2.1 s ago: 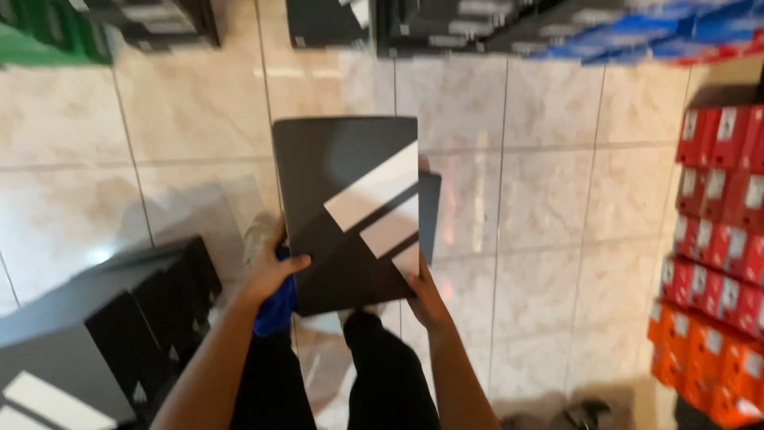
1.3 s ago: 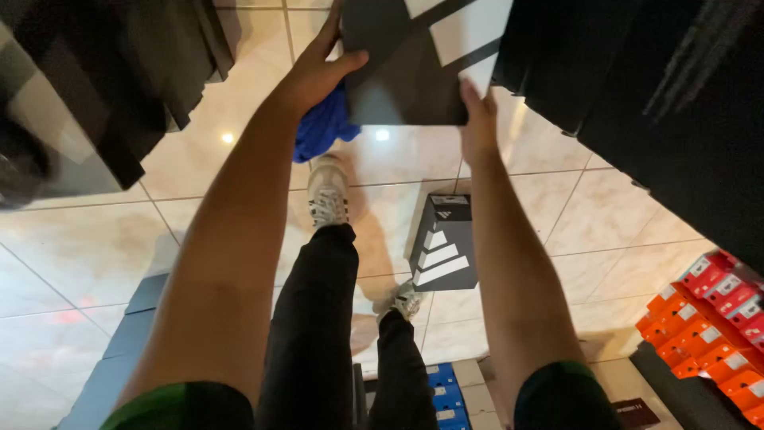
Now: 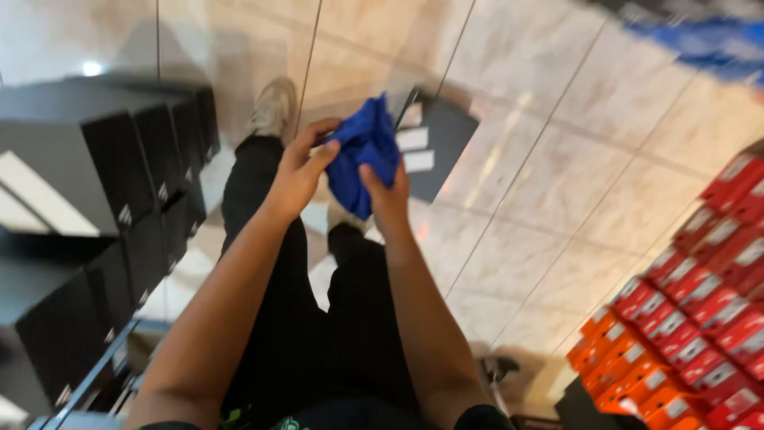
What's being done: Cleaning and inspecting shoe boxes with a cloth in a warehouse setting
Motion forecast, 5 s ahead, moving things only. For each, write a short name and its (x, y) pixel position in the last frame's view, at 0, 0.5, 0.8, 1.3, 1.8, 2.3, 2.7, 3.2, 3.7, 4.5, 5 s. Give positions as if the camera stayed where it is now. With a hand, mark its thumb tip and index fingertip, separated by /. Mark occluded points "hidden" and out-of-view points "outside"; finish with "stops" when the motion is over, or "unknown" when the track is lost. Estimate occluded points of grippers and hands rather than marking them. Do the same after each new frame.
blue cleaning cloth: (363, 155) (351, 192) (323, 178) (264, 173) (150, 220) (126, 213) (139, 196) (241, 247) (355, 405) (282, 402) (286, 377)
black Adidas shoe box: (62, 179) (62, 179) (62, 179) (62, 179) (62, 179) (62, 179) outside (58, 158) (315, 303) (276, 363) (284, 362)
left hand: (340, 148)/(342, 126) (342, 200)/(347, 200) (311, 192)/(308, 193) (169, 173)/(176, 156) outside outside outside outside (206, 309)/(226, 264) (208, 340)/(219, 297) (208, 332)/(218, 293)
right hand: (361, 166)/(382, 145) (350, 205)/(362, 187) (320, 195)/(343, 164) (281, 187)/(286, 160) (104, 183)/(101, 173) (64, 179)/(80, 141) (59, 157)/(96, 101) (187, 228)/(229, 170) (383, 376)/(382, 354) (262, 407)/(280, 392) (281, 390)/(290, 366)

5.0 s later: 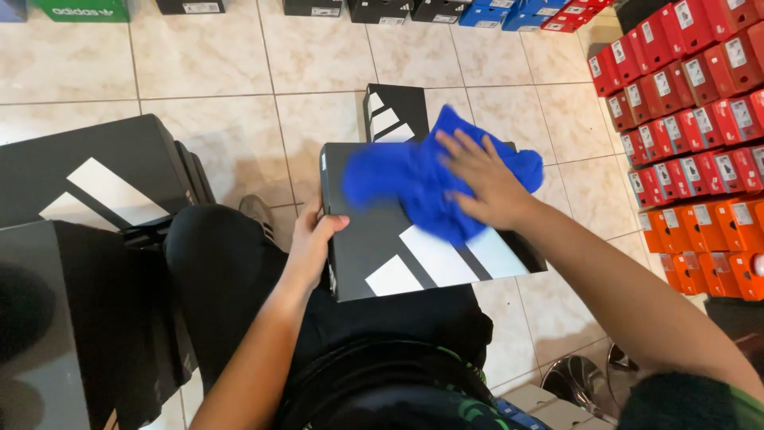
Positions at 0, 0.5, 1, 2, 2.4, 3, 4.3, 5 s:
blue cleaning cloth: (436, 182) (442, 233) (378, 157) (518, 284) (412, 316) (446, 258) (347, 232) (342, 268)
black Adidas shoe box: (427, 223) (422, 210) (442, 222) (454, 217) (467, 209) (471, 243) (469, 228) (465, 233)
left hand: (340, 217)/(330, 183) (332, 212)/(320, 176) (353, 216)/(344, 197) (354, 214)/(329, 178) (368, 229)/(354, 193) (367, 229)/(353, 187) (339, 268)/(352, 256) (347, 305)/(327, 257)
right hand: (442, 202)/(432, 164) (449, 253)/(435, 218) (355, 140)/(371, 161) (465, 290)/(470, 272) (409, 331)/(401, 312) (509, 241)/(503, 203) (505, 228)/(518, 188) (554, 254)/(537, 203)

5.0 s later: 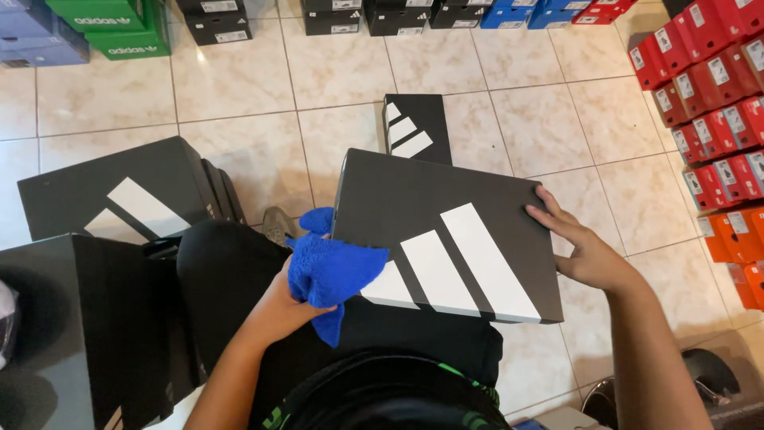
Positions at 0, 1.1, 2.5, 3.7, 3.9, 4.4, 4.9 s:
blue cleaning cloth: (328, 272) (299, 294) (479, 48) (290, 211) (300, 217) (301, 212) (299, 253)
black Adidas shoe box: (445, 236) (450, 211) (429, 203) (431, 220) (447, 215) (448, 217) (445, 235)
left hand: (332, 309)/(317, 262) (304, 276)/(292, 244) (475, 67)/(502, 53) (308, 193)/(312, 205) (308, 183)/(341, 199) (319, 189)/(313, 192) (341, 236)/(329, 233)
right hand: (549, 259)/(526, 205) (534, 133)/(535, 143) (526, 159)/(516, 157) (565, 224)/(535, 193) (540, 206)/(541, 195) (547, 216)/(542, 178) (564, 230)/(555, 212)

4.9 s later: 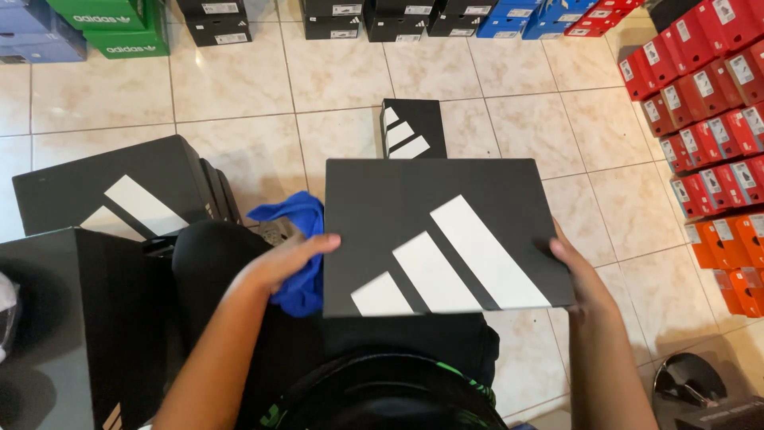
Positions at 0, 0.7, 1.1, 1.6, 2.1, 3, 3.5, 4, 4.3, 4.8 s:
blue cleaning cloth: (298, 253) (350, 285) (365, 148) (338, 219) (299, 163) (270, 60) outside outside outside (301, 47)
black Adidas shoe box: (442, 238) (456, 209) (470, 166) (442, 166) (364, 80) outside outside outside outside outside
left hand: (341, 237)/(328, 234) (383, 265)/(356, 234) (394, 133)/(375, 143) (383, 193)/(363, 200) (340, 144)/(319, 151) (290, 33)/(280, 60) outside outside outside (298, 11)/(310, 33)
right hand: (557, 234)/(547, 217) (522, 235)/(502, 222) (515, 192)/(499, 191) (485, 215)/(494, 188) (431, 144)/(436, 137) (378, 86)/(370, 100) (373, 45)/(367, 59) outside/(358, 11) (365, 2)/(359, 8) (317, 55)/(319, 48)

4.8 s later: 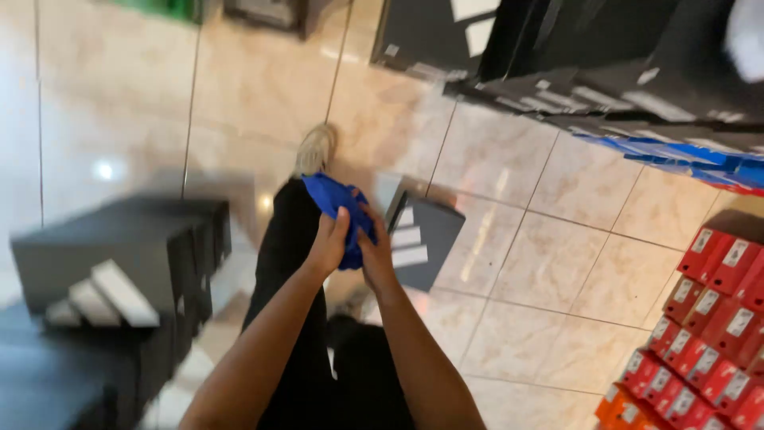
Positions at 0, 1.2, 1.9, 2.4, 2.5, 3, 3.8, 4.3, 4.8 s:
blue cleaning cloth: (341, 217) (271, 305) (206, 322) (165, 305) (169, 306) (210, 291) outside outside outside
black Adidas shoe box: (101, 281) (101, 281) (101, 281) (72, 267) (79, 270) (114, 252) outside outside outside
left hand: (352, 202)/(360, 194) (266, 338)/(276, 319) (88, 234)/(53, 229) (6, 176)/outside (0, 188)/outside (12, 181)/(13, 167) outside outside outside
right hand: (356, 224)/(365, 200) (283, 339)/(298, 292) (195, 298)/(188, 286) (139, 284)/(160, 250) (139, 284)/(163, 248) (200, 264)/(203, 251) outside outside outside

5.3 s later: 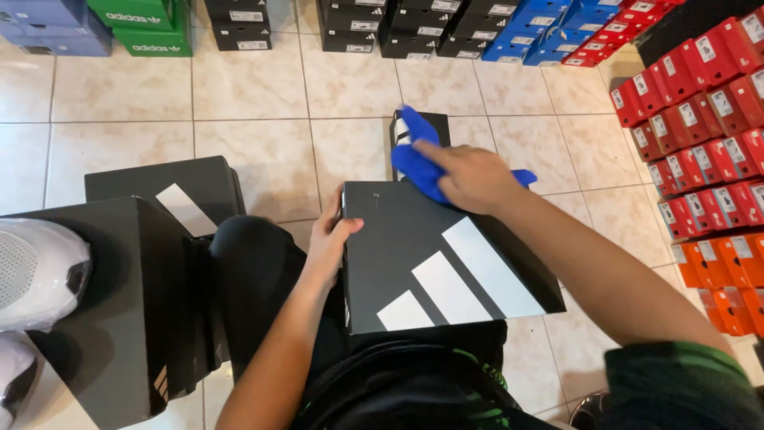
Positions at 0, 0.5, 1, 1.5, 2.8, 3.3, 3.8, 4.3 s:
blue cleaning cloth: (427, 165) (391, 183) (458, 199) (553, 234) (514, 274) (455, 295) (401, 316) (545, 239)
black Adidas shoe box: (444, 257) (459, 267) (458, 273) (454, 270) (442, 234) (443, 210) (445, 207) (437, 239)
left hand: (356, 221)/(344, 185) (359, 226)/(338, 189) (367, 231)/(361, 201) (357, 219)/(353, 204) (345, 220)/(336, 218) (344, 214)/(341, 209) (348, 217)/(344, 213) (345, 229)/(337, 208)
right hand: (449, 178)/(418, 146) (395, 200)/(388, 178) (434, 186)/(432, 199) (549, 247)/(544, 242) (486, 282)/(502, 289) (430, 330)/(451, 341) (381, 361)/(355, 342) (592, 228)/(596, 196)

